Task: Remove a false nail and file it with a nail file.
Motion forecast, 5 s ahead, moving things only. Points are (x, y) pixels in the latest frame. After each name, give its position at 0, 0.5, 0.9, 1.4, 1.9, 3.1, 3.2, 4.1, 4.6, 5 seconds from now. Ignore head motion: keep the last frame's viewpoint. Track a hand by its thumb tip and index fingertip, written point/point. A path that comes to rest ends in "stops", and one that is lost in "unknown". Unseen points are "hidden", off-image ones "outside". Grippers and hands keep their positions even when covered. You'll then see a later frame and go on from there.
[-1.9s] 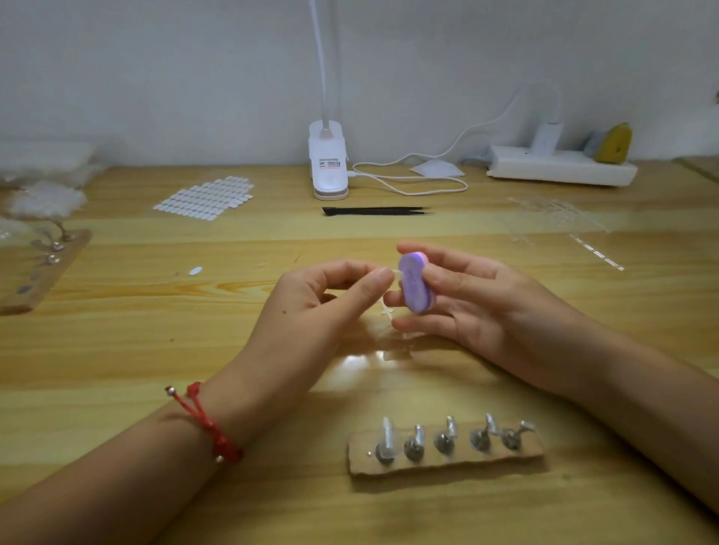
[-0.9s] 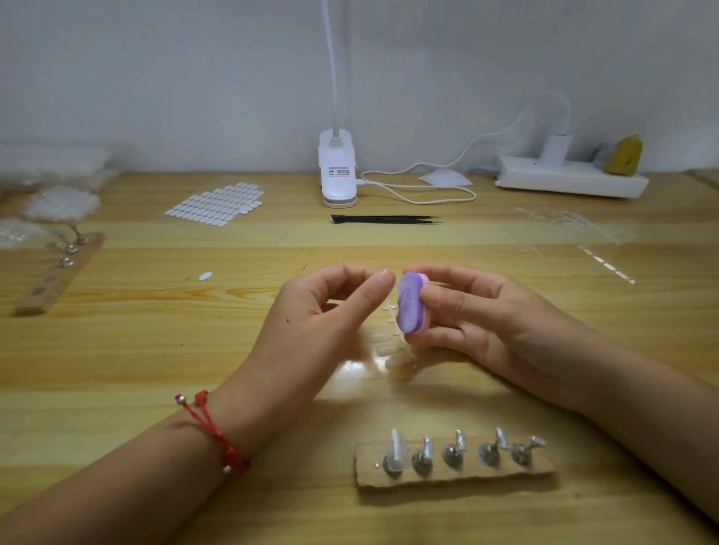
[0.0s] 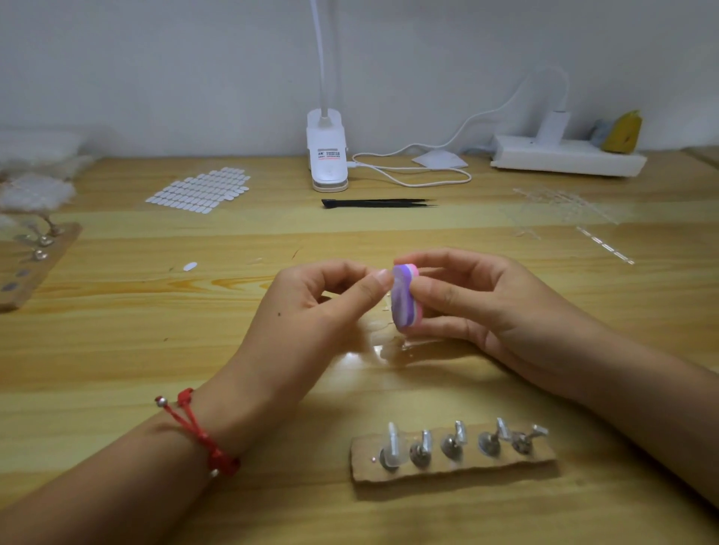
purple and pink nail buffer: (404, 297) (409, 283) (407, 286) (409, 277) (411, 281) (409, 278) (405, 277) (404, 285) (411, 274) (401, 286)
left hand: (400, 275)/(408, 301) (410, 280)/(414, 303) (408, 281)/(406, 302) (411, 282)/(409, 305) (399, 281)/(401, 287) (392, 268)/(392, 285) (394, 270)/(393, 284) (389, 274)/(390, 288) (398, 278)/(395, 293) (389, 269)/(386, 284)
right hand: (421, 286)/(391, 270) (424, 275)/(398, 259) (424, 276)/(397, 259) (429, 271)/(401, 253) (412, 303)/(400, 254) (423, 294)/(398, 255) (419, 294)/(395, 255) (420, 298)/(389, 261) (429, 290)/(397, 253) (421, 297)/(389, 256)

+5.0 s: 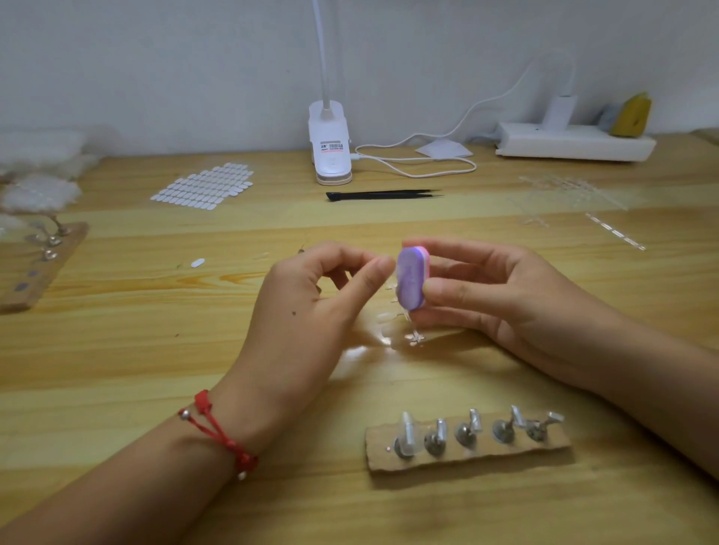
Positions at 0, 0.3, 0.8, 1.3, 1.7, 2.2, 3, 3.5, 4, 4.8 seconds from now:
purple and pink nail buffer: (412, 278) (411, 281) (414, 277) (435, 242) (424, 259) (418, 271) (406, 290) (426, 257) (419, 269) (419, 266)
clear false nail: (398, 260) (397, 259) (398, 264) (413, 280) (403, 262) (403, 264) (396, 257) (403, 268) (403, 274) (398, 263)
left hand: (400, 260)/(398, 276) (397, 261)/(393, 276) (400, 266)/(398, 281) (409, 275)/(406, 289) (403, 266)/(402, 279) (406, 266)/(406, 279) (393, 253)/(391, 268) (405, 269)/(397, 282) (421, 270)/(401, 292) (410, 259)/(395, 279)
right hand: (433, 288)/(400, 248) (432, 292)/(400, 249) (435, 288)/(402, 249) (450, 261)/(420, 225) (442, 276)/(411, 238) (432, 286)/(402, 249) (421, 298)/(389, 259) (444, 270)/(411, 240) (438, 279)/(405, 244) (439, 279)/(412, 239)

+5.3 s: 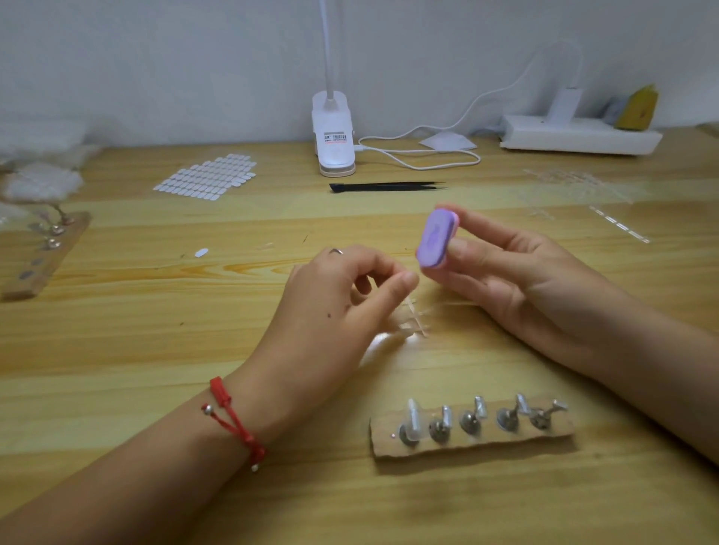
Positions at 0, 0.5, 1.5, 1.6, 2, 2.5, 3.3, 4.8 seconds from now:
purple and pink nail buffer: (437, 238) (434, 241) (421, 260) (438, 237) (425, 255) (430, 248) (428, 246) (433, 264)
clear false nail: (417, 276) (419, 288) (419, 263) (424, 267) (416, 265) (414, 268) (401, 249) (410, 257)
left hand: (415, 274)/(415, 290) (423, 277)/(416, 296) (425, 261)/(421, 275) (428, 267)/(422, 279) (422, 262)/(413, 276) (420, 266)/(413, 281) (401, 245)/(405, 267) (407, 251)/(417, 260)
right hand: (450, 254)/(422, 217) (448, 260)/(421, 220) (439, 271)/(412, 228) (450, 255)/(421, 219) (444, 263)/(417, 224) (445, 264)/(421, 224) (447, 262)/(426, 218) (449, 256)/(418, 227)

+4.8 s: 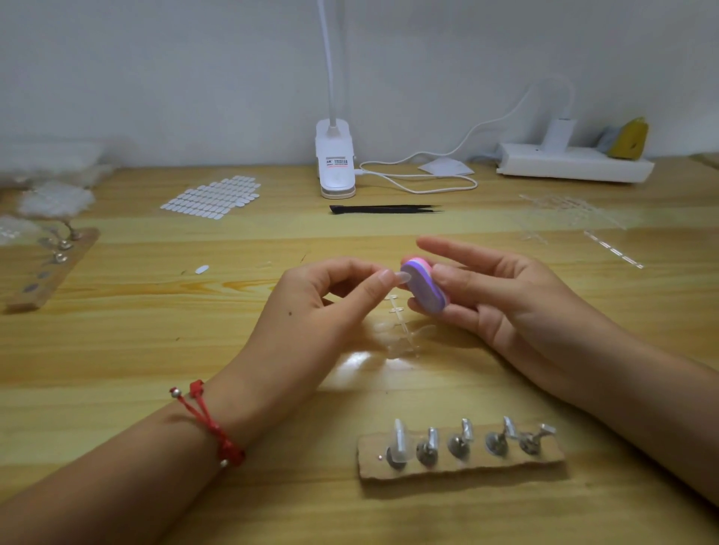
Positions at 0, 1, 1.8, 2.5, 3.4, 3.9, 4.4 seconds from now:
purple and pink nail buffer: (424, 284) (416, 293) (412, 300) (408, 309) (404, 305) (406, 303) (415, 310)
clear false nail: (401, 276) (406, 287) (397, 288) (384, 270) (397, 285) (395, 289) (404, 298)
left hand: (398, 271)/(409, 280) (400, 282)/(409, 295) (395, 280)/(403, 296) (382, 267)/(393, 277) (393, 279)/(401, 297) (391, 284)/(399, 304) (397, 290)/(402, 312)
right hand: (439, 276)/(410, 248) (432, 289)/(409, 263) (426, 296)/(416, 283) (427, 303)/(421, 280) (426, 308)/(419, 273) (425, 305)/(422, 279) (428, 304)/(429, 280)

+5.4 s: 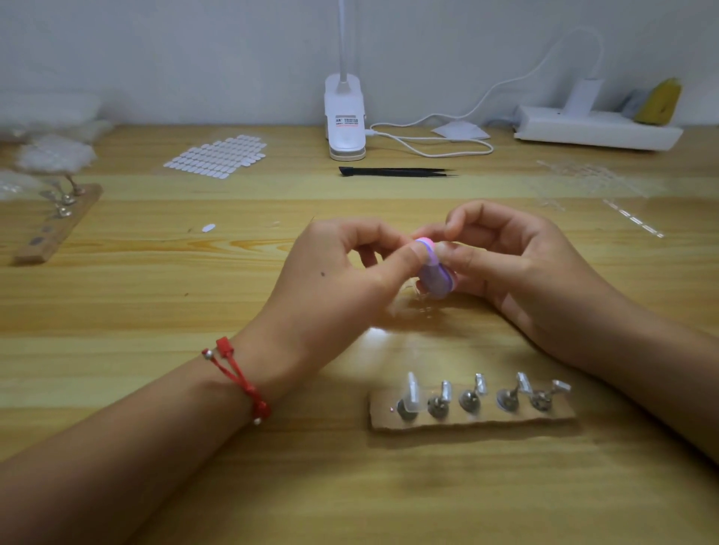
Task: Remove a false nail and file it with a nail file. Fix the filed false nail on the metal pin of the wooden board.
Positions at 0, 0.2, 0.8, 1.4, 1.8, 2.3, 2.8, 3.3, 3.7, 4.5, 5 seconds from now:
purple and pink nail buffer: (435, 267) (435, 264) (434, 266) (436, 264) (488, 250) (495, 248) (501, 253) (506, 258) (498, 263) stops
clear false nail: (428, 253) (422, 246) (421, 247) (427, 253) (417, 223) (434, 257) (434, 255) (450, 352) (445, 382) (443, 386) (445, 388)
left hand: (425, 243)/(425, 264) (416, 230)/(416, 251) (417, 231)/(419, 252) (418, 236)/(418, 256) (417, 216)/(421, 223) (452, 263)/(441, 269) (452, 264)/(439, 234) (479, 389)/(479, 347) (479, 420)/(474, 382) (477, 419)/(471, 384) (476, 420)/(470, 390)
right hand: (437, 256)/(449, 239) (444, 253)/(453, 239) (446, 253)/(455, 237) (446, 251)/(455, 236) (465, 224)/(446, 225) (430, 253)/(430, 259) (427, 241)/(445, 286) (474, 203)/(449, 239) (463, 214)/(443, 244) stops

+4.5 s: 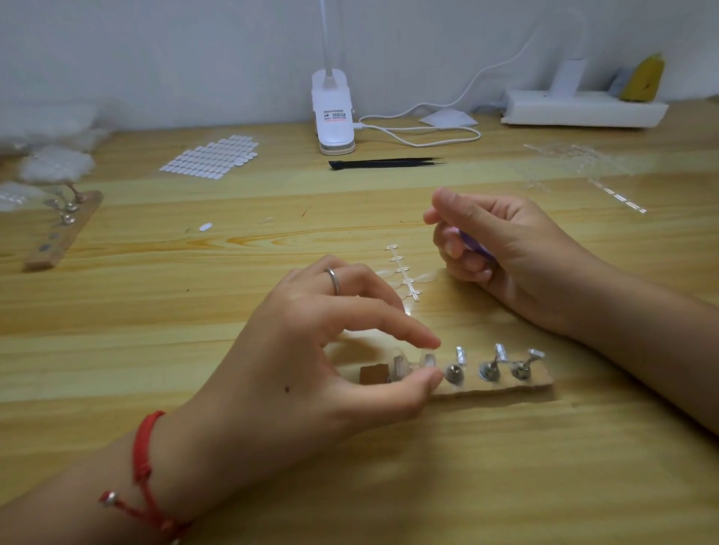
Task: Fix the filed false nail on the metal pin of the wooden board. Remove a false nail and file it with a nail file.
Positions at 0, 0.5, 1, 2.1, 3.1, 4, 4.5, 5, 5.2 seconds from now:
purple and pink nail buffer: (474, 244) (474, 244) (478, 239) (463, 247) (464, 220) (459, 233) (462, 219) (428, 210) (427, 208)
clear plastic strip of false nails: (402, 272) (402, 272) (402, 272) (400, 228) (409, 216) (369, 273) stops
clear false nail: hidden hidden hidden hidden (395, 221) (372, 203) (401, 223) (395, 216) (400, 224)
left hand: (454, 386)/(450, 355) (454, 387)/(449, 361) (461, 395)/(446, 357) (409, 261)/(386, 235) (393, 230)/(392, 242) (385, 210)/(368, 226) (402, 226)/(407, 245) (395, 218)/(397, 232) (399, 223)/(400, 237)
right hand: (436, 197)/(424, 230) (437, 199)/(424, 232) (440, 188)/(427, 222) (422, 203)/(404, 193) (412, 225)/(409, 228) (395, 247)/(400, 240) (461, 219)/(422, 195) (437, 214)/(414, 176) (440, 222)/(415, 182)

